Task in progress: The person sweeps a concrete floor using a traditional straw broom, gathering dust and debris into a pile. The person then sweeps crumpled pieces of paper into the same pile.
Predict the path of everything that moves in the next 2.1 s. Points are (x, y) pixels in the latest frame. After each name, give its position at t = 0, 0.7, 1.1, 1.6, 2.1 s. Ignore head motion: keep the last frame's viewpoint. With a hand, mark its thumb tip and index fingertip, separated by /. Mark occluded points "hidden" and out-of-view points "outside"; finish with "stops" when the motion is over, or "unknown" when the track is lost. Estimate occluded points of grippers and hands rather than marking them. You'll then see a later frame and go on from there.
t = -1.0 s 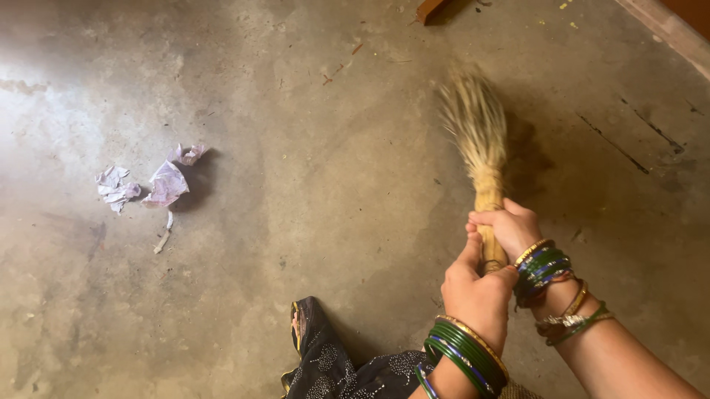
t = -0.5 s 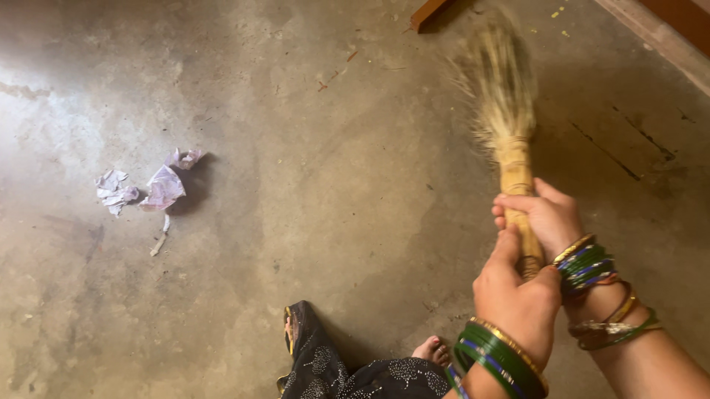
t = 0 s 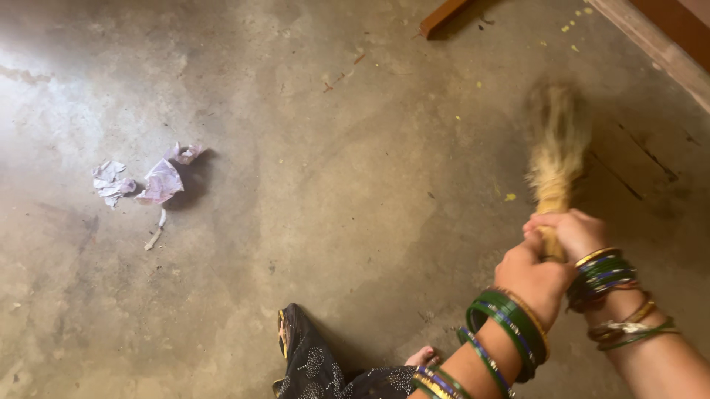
straw hand broom: (554, 186) (415, 149) (422, 176) (335, 181) (247, 147)
left hand: (568, 266)/(543, 238) (435, 239)/(414, 206) (419, 278)/(407, 237) (324, 254)/(320, 216) (228, 201)/(235, 169)
right hand: (537, 216)/(540, 215) (418, 189)/(422, 184) (431, 212)/(432, 212) (351, 204)/(353, 209) (275, 160)/(274, 169)

